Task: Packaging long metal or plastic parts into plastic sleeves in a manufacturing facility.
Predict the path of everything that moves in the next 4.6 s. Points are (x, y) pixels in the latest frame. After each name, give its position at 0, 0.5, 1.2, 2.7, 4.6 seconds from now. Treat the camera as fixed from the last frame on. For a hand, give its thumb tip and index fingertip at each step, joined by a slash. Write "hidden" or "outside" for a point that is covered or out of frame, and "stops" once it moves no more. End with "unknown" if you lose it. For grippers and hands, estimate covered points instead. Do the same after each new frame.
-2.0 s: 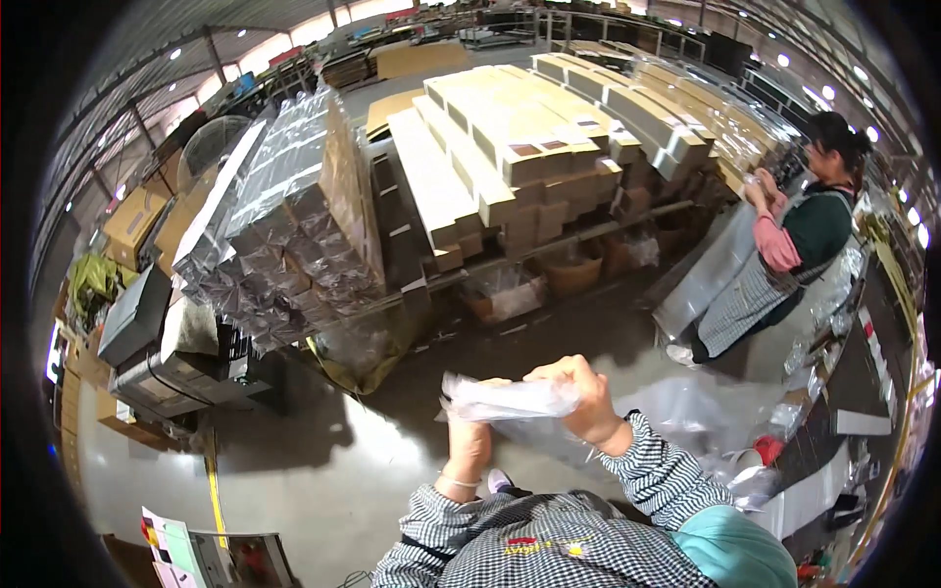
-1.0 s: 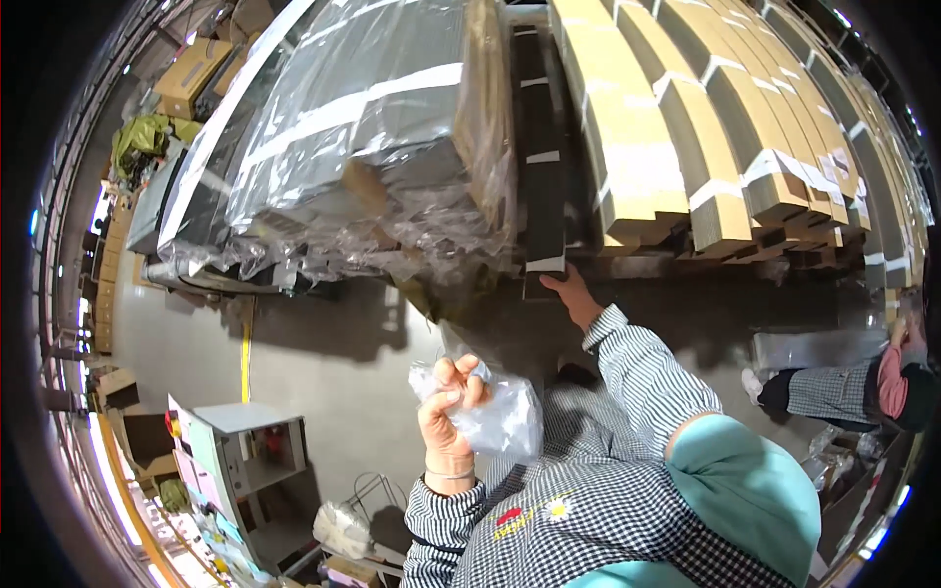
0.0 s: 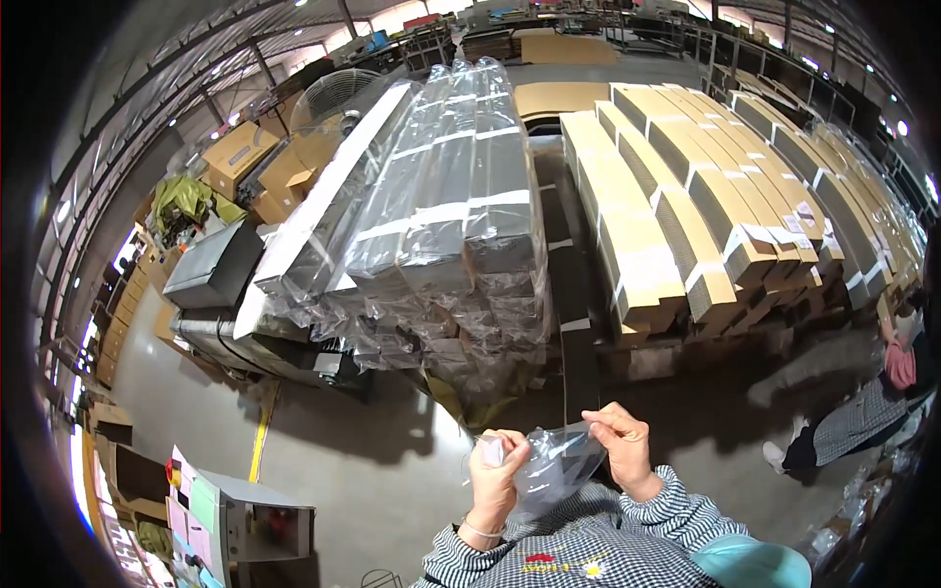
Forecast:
bunch of clear plastic sleeves: (547, 463) (564, 488) (557, 447) (572, 440) (576, 391)
taped bundle of dark foam strips: (569, 287) (569, 287) (569, 287) (579, 278) (584, 261)
left hand: (524, 445)/(513, 442) (529, 471)/(530, 477) (561, 449)/(560, 441) (562, 421)/(565, 424) (562, 374)/(562, 366)
right hand: (588, 426)/(585, 419) (614, 454)/(614, 464) (606, 439)/(603, 433) (609, 416)/(606, 411) (604, 370)/(604, 364)

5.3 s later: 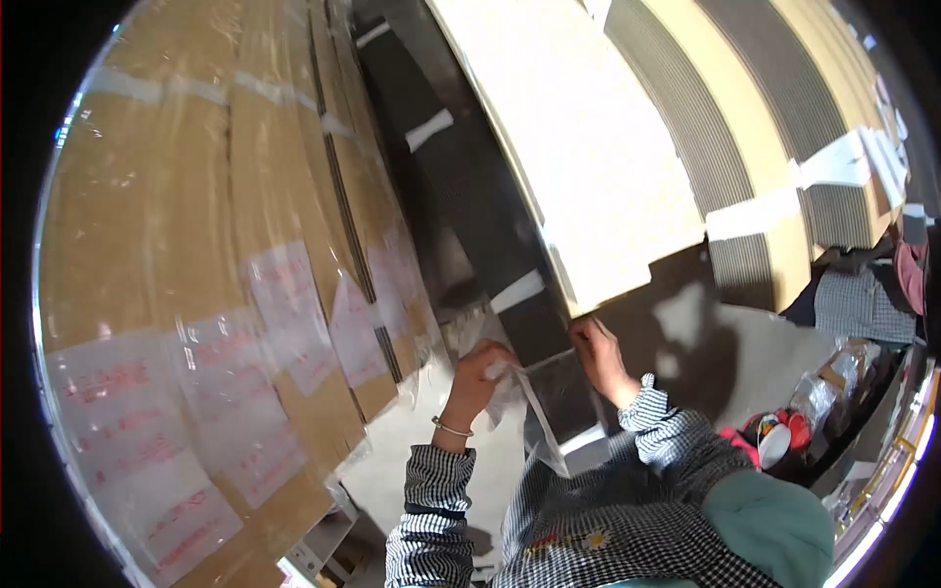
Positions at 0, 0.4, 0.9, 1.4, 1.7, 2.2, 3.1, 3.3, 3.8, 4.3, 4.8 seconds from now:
bunch of clear plastic sleeves: (532, 412) (497, 371) (528, 386) (467, 557) (468, 537) outside outside outside outside outside outside
taped bundle of dark foam strips: (463, 206) (464, 198) (512, 114) (586, 515) (503, 519) (679, 278) (401, 108) (401, 106) (409, 137) stops
taped bundle of tan-backed foam strips: (698, 118) (698, 118) (698, 118) (698, 118) (698, 118) (698, 118) (698, 118) (698, 118) (667, 5) (776, 181) (776, 181)
left hand: (512, 376)/(514, 367) (504, 348)/(502, 359) (509, 357)/(506, 346) (512, 537)/(480, 534) (479, 540)/(445, 538) outside outside/(336, 581) (348, 587)/(339, 563) outside outside outside
right hand: (576, 336)/(576, 331) (564, 320)/(563, 327) (564, 313)/(564, 302) (552, 439)/(541, 428) (532, 484)/(532, 492) (607, 355)/(588, 324) (469, 188)/(477, 150) (437, 251)/(456, 197) (716, 250)/(746, 192) (705, 547)/(728, 517) outside/(740, 585)

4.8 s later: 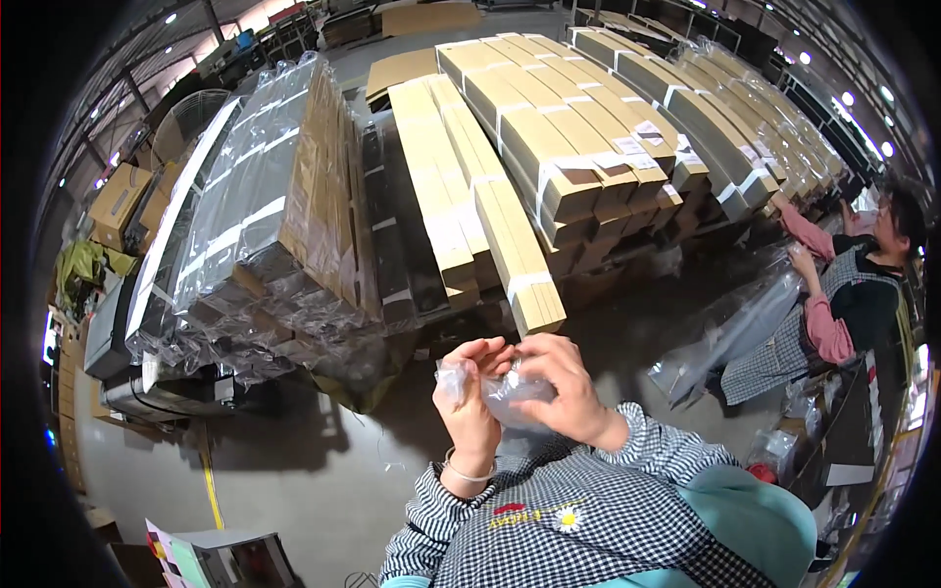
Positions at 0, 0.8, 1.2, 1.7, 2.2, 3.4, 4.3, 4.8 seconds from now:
bunch of clear plastic sleeves: (507, 394) (533, 370) (562, 386) (513, 352) (494, 325) (467, 403) (383, 427) (400, 399)
taped bundle of tan-backed foam strips: (493, 191) (493, 191) (493, 191) (493, 191) (483, 179) (519, 336) (452, 207) (374, 189)
left hand: (465, 357)/(476, 341) (510, 349)/(505, 355) (509, 380)/(523, 379) (517, 320)/(518, 320) (474, 287)/(478, 283) (491, 384)/(461, 342) (379, 403)/(378, 358) (414, 391)/(425, 376)
right hand: (531, 376)/(538, 363) (562, 336)/(554, 331) (605, 335)/(612, 352) (571, 303)/(570, 307) (536, 265)/(533, 263) (528, 315)/(519, 314) (440, 377)/(451, 323) (382, 161)/(387, 163)

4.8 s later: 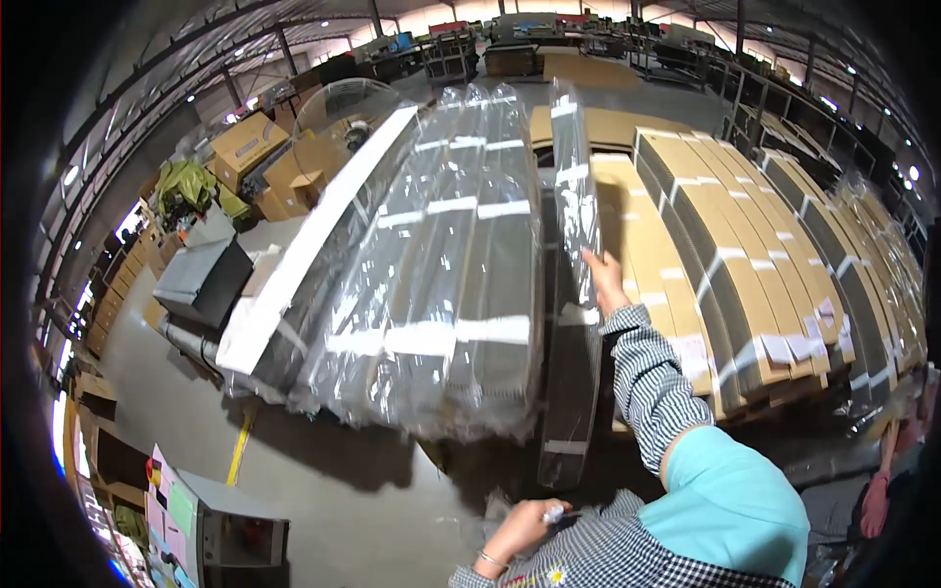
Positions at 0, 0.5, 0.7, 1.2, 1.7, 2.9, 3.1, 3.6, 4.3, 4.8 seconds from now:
bunch of clear plastic sleeves: (537, 517) (520, 510) (526, 481) (528, 540) (590, 573) (598, 502) (597, 487) (598, 508) (562, 528) (571, 552)
taped bundle of tan-backed foam strips: (573, 279) (535, 323) (565, 307) stops
taped bundle of tan-backed foam strips: (617, 250) (617, 250) (633, 282) (637, 372) (656, 435) (631, 364) (629, 358) (619, 291) (616, 511) (608, 516)
left hand: (554, 515)/(570, 504) (555, 480)/(561, 463) (534, 480)/(541, 459) (499, 505)/(495, 483) (573, 534)/(574, 540) (606, 463)/(614, 461) (614, 451)/(617, 456) (600, 477)/(590, 474) (574, 520)/(577, 493) (592, 539)/(590, 535)
right hand: (593, 254)/(593, 255) (558, 302)/(568, 285) (629, 332)/(639, 315) (623, 460)/(634, 438) (646, 555)/(636, 564) (665, 461)/(663, 461) (661, 452)/(660, 456) (648, 474)/(652, 465) (638, 493)/(630, 495) (606, 529)/(638, 490)

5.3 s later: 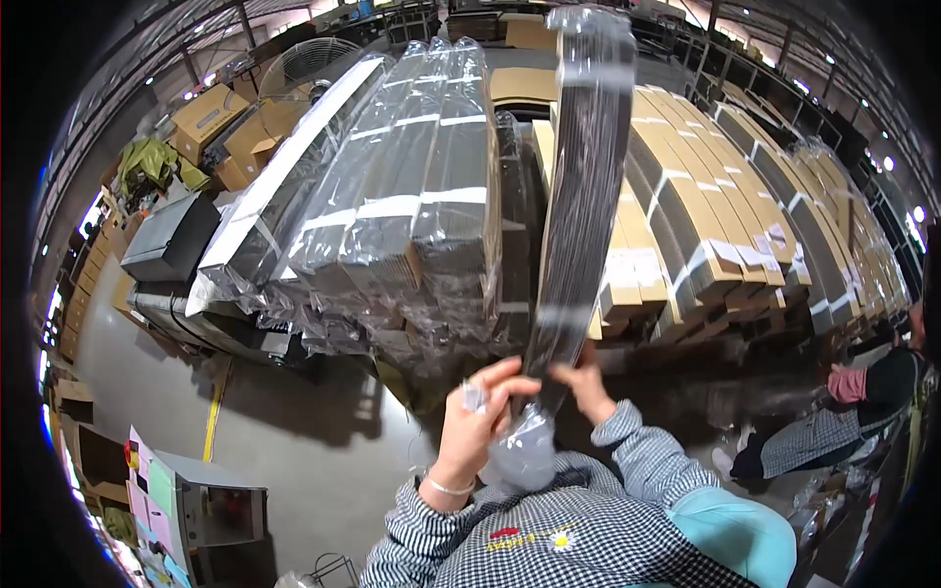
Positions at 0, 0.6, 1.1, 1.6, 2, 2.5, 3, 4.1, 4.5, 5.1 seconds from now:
bunch of clear plastic sleeves: (518, 441) (488, 416) (501, 407) (524, 453) (546, 471) (578, 452) (585, 441) (582, 477) (576, 448) (558, 418)
taped bundle of tan-backed foam strips: (581, 213) (512, 233) (505, 242) stops
taped bundle of tan-backed foam strips: (544, 154) (544, 154) (561, 219) (584, 297) (584, 297) (584, 297) (584, 297) (584, 297) (584, 297) (583, 282)
left hand: (512, 392)/(517, 364) (509, 388)/(510, 369) (478, 367)/(482, 354) (486, 405)/(498, 393) (507, 428)/(526, 422) (536, 419)/(549, 432) (572, 426)/(570, 425) (562, 466)/(554, 466) (574, 434)/(574, 434) (559, 385)/(560, 383)
right hand: (555, 349)/(563, 323) (522, 216)/(513, 219) (566, 332)/(568, 298) (542, 446)/(547, 441) (562, 450)/(564, 449) (618, 417)/(610, 424) (607, 417)/(604, 414) (612, 454)/(620, 455) (616, 419)/(616, 420) (609, 379)/(605, 377)

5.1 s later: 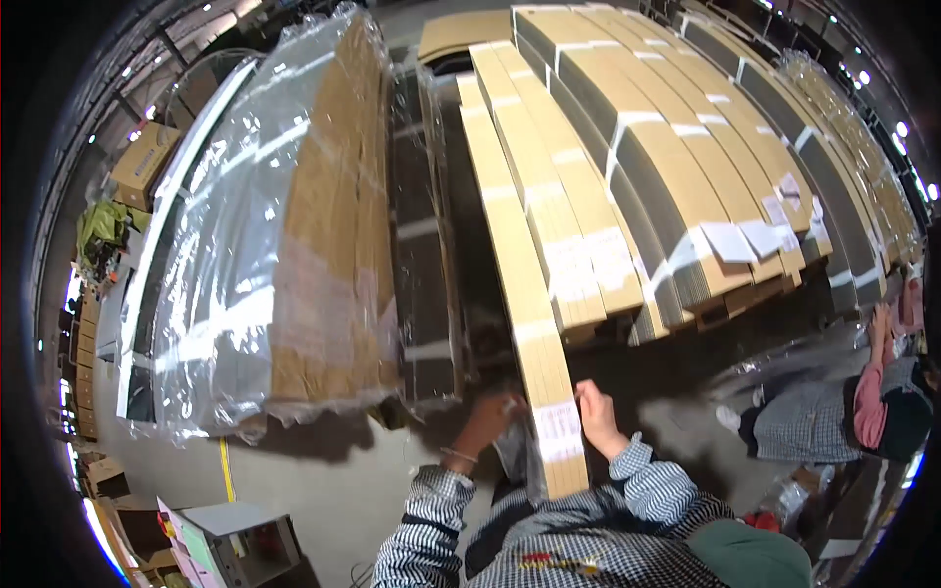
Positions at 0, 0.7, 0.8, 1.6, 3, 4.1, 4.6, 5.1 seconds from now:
bunch of clear plastic sleeves: (522, 448) (527, 446) (528, 442) (494, 539) (421, 442) (516, 527) (582, 545) (578, 471)
taped bundle of tan-backed foam strips: (522, 294) (498, 214) (548, 281) (510, 514) (477, 241) (436, 261) stops
left hand: (519, 408)/(521, 404) (516, 416)/(514, 407) (521, 419)/(511, 390) (507, 519)/(510, 516) (457, 424)/(454, 410) (476, 516)/(456, 493) (541, 512)/(552, 523) (558, 453)/(557, 451)
right hand: (580, 392)/(576, 390) (561, 392)/(565, 391) (578, 381)/(573, 371) (534, 491)/(564, 450) (420, 151)/(414, 168) (556, 495)/(538, 482) (642, 514)/(635, 529) (623, 442)/(625, 441)

